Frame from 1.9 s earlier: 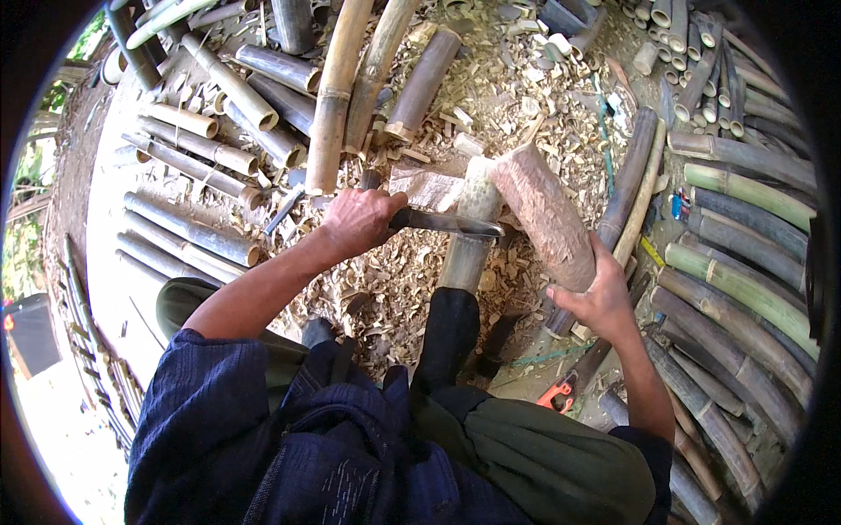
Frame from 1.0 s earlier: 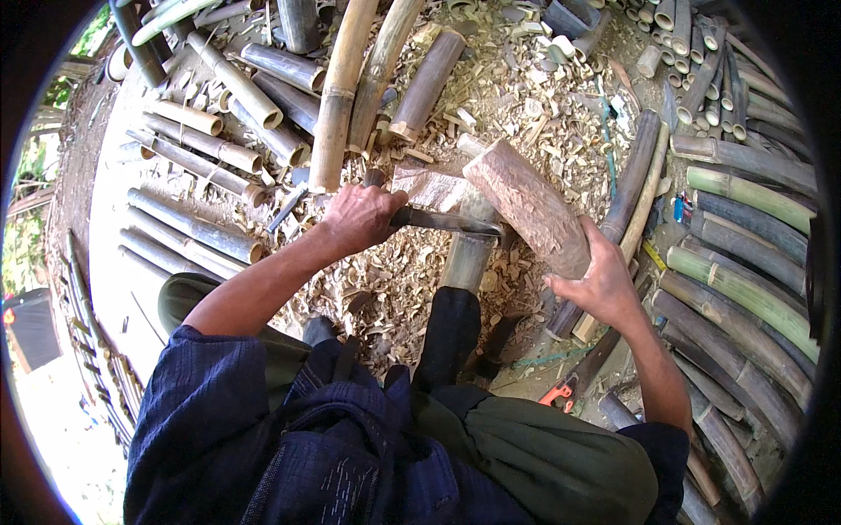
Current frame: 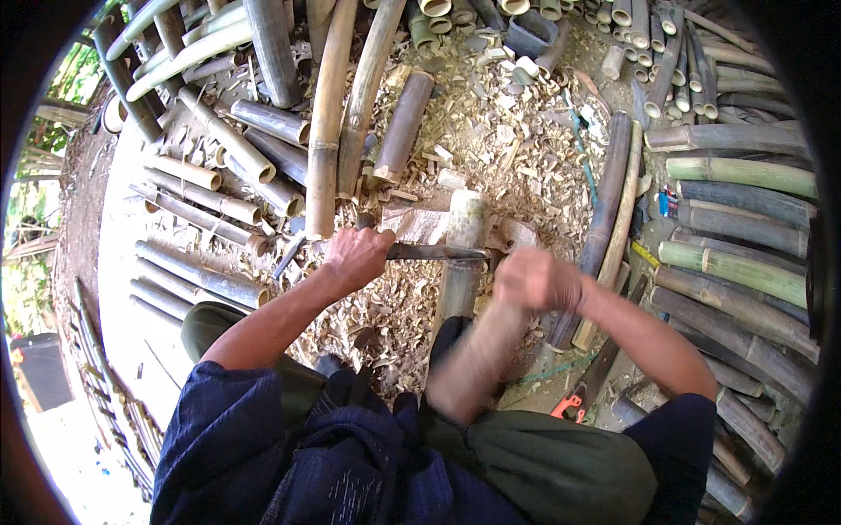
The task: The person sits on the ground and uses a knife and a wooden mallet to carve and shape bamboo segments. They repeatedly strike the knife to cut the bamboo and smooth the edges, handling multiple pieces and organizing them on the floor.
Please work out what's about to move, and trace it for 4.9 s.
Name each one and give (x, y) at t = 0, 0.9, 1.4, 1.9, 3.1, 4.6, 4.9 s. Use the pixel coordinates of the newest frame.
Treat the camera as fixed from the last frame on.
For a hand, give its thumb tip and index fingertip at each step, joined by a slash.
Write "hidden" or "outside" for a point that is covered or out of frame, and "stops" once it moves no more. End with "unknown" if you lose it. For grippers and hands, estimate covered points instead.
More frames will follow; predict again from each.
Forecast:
wooden log mallet: (478, 357) (476, 274) (452, 369) (461, 275) (543, 161) (455, 191) (555, 219)
long straight machete: (414, 251) (413, 248) (405, 251) (410, 247) (424, 206) (421, 212) (419, 211)
left hand: (374, 249)/(377, 248) (377, 244)/(378, 244) (370, 247)/(371, 245) (375, 246)/(375, 244) (419, 216)/(383, 209) (414, 226)/(388, 215) (412, 222)/(388, 229)
right hand: (527, 277)/(512, 270) (526, 267)/(515, 252) (500, 302)/(483, 300) (522, 259)/(511, 252) (548, 247)/(568, 210) (486, 251)/(506, 222) (637, 263)/(643, 222)

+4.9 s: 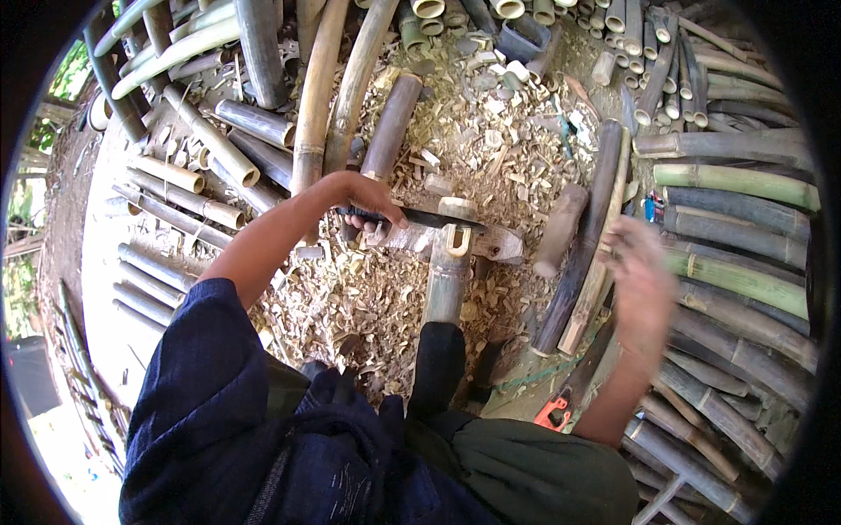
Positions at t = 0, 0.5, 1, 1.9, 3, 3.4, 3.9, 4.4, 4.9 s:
wooden log mallet: (560, 230) (560, 230) (564, 247) (425, 333) (436, 305) (441, 369) (450, 278) (471, 259) (543, 183)
long straight machete: (415, 217) (429, 206) (419, 247) (405, 257) (404, 251) (407, 250) (406, 246) (407, 243) (421, 205)
left hand: (408, 227)/(383, 233) (406, 209)/(387, 199) (398, 253)/(393, 234) (366, 254)/(372, 250) (369, 246)/(370, 245) (371, 245)/(371, 243) (370, 242)/(372, 238) (376, 241)/(376, 232) (406, 214)/(382, 209)
right hand: (636, 282)/(643, 240) (586, 229)/(590, 224) (563, 266)/(567, 267) (497, 361)/(483, 313) (506, 287)/(492, 278) (505, 291)/(496, 282) (507, 258)/(505, 250) (511, 257)/(508, 239) (572, 259)/(577, 227)

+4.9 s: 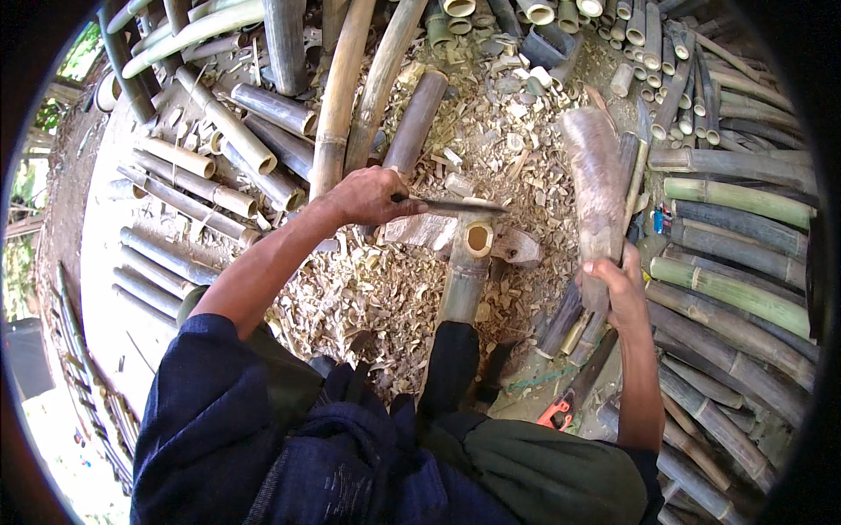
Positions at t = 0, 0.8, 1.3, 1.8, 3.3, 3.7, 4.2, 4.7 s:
wooden log mallet: (598, 199) (531, 149) (545, 191) (468, 284) (586, 228) (552, 258) (517, 281) (482, 330)
long straight machete: (436, 203) (425, 214) (414, 250) (411, 245) (446, 222) (445, 224) (422, 248) (431, 226)
left hand: (421, 212)/(395, 206) (412, 220)/(378, 211) (394, 259)/(386, 241) (373, 241)/(374, 238) (439, 228)/(397, 219) (434, 227)/(397, 220) (400, 248)/(402, 233) (410, 239)/(396, 230)
right hand: (587, 264)/(590, 233) (503, 227)/(525, 194) (540, 244)/(545, 214) (517, 267)/(503, 248) (552, 277)/(582, 240) (550, 296)/(580, 266) (542, 304)/(558, 261) (522, 338)/(527, 298)

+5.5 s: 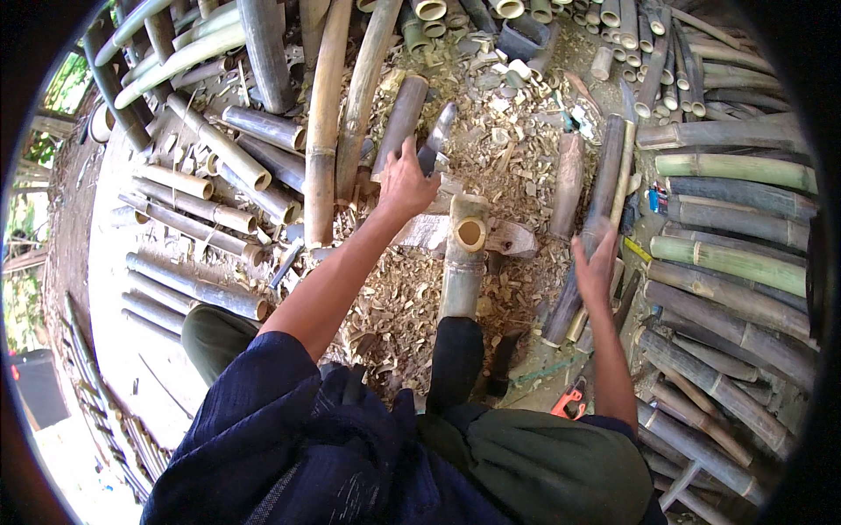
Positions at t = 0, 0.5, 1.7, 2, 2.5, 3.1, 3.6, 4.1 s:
curved carving knife: (502, 364) (512, 362) (591, 62) (600, 161) (500, 260) (508, 193) (473, 234) (455, 302)
left hand: (431, 175)/(414, 150) (344, 186)/(339, 179) (471, 266)/(440, 235) (467, 274)/(458, 238) (539, 324)/(590, 285) (526, 237)/(546, 177) (544, 268)/(542, 202) (483, 305)/(514, 243)
right hand: (574, 242)/(596, 231) (501, 388)/(520, 367) (605, 77)/(592, 80) (584, 167)/(572, 161) (513, 287)/(503, 274) (524, 236)/(519, 219) (537, 261)/(532, 245) (468, 293)/(462, 278)

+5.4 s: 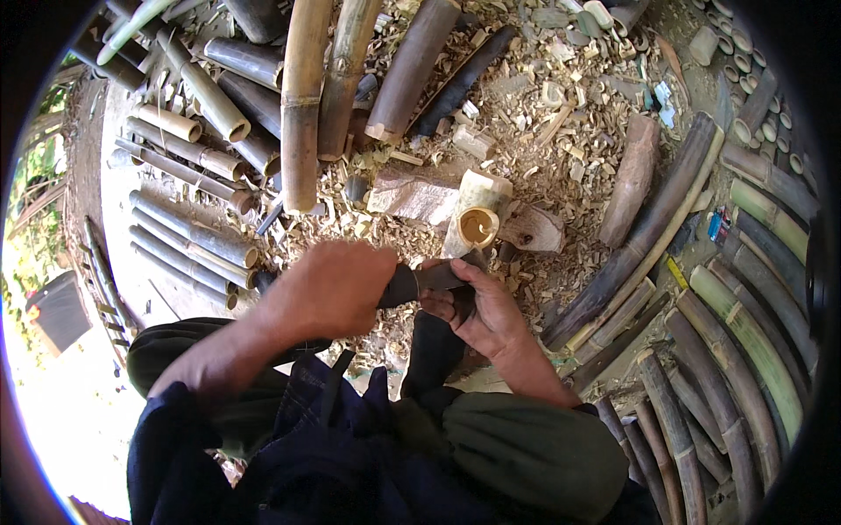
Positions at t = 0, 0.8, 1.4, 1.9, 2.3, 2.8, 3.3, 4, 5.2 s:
curved carving knife: (405, 285) (405, 252) (407, 240) (391, 262) (433, 237) (469, 310) (390, 248) (512, 261) (561, 178)
left hand: (374, 297)/(376, 277) (378, 280)/(356, 267) (374, 266)/(363, 246) (379, 291)/(366, 271) (386, 234)/(386, 220) (463, 344)/(443, 331) (366, 271)/(357, 248) (513, 343)/(559, 326) (547, 221)/(558, 135)
right hand: (461, 262)/(435, 267) (460, 222)/(438, 227) (464, 228)/(444, 223) (441, 234)/(425, 233) (467, 227)/(445, 221) (472, 263)/(469, 277) (442, 227)/(424, 228) (505, 283)/(504, 276) (545, 196)/(536, 175)

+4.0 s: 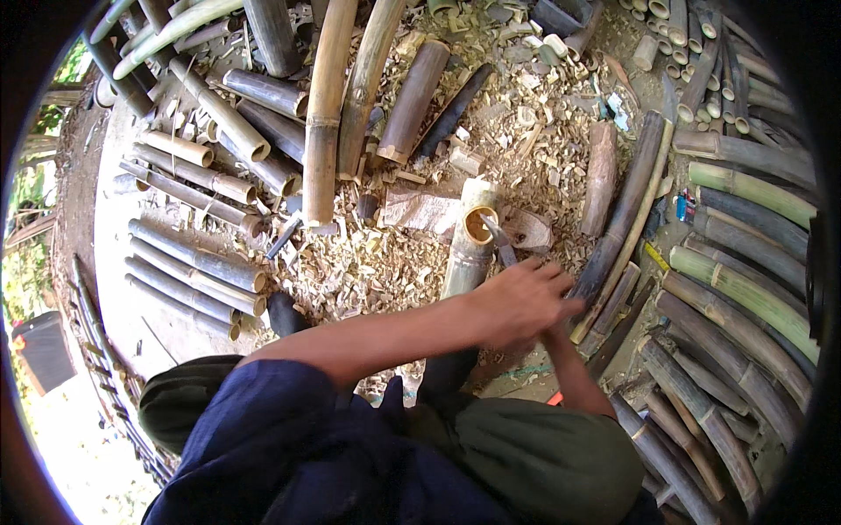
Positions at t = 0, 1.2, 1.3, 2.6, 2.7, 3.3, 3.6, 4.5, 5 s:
curved carving knife: (509, 257) (539, 177) (535, 175) (518, 313) (486, 310) (435, 231) (408, 277) (461, 228) (418, 239)
left hand: (523, 326)/(560, 300) (534, 212)/(533, 140) (533, 208)/(522, 135) (508, 306)/(552, 268) (494, 307)/(544, 266) (390, 231)/(391, 213) (395, 309)/(390, 285) (420, 219)/(422, 214) (379, 253)/(376, 234)
right hand: (504, 281)/(502, 277) (528, 197)/(519, 182) (522, 195)/(511, 180) (493, 272)/(489, 256) (477, 260)/(464, 252) (465, 233)/(438, 231) (448, 250)/(432, 262) (475, 220)/(459, 214) (452, 225)/(436, 224)

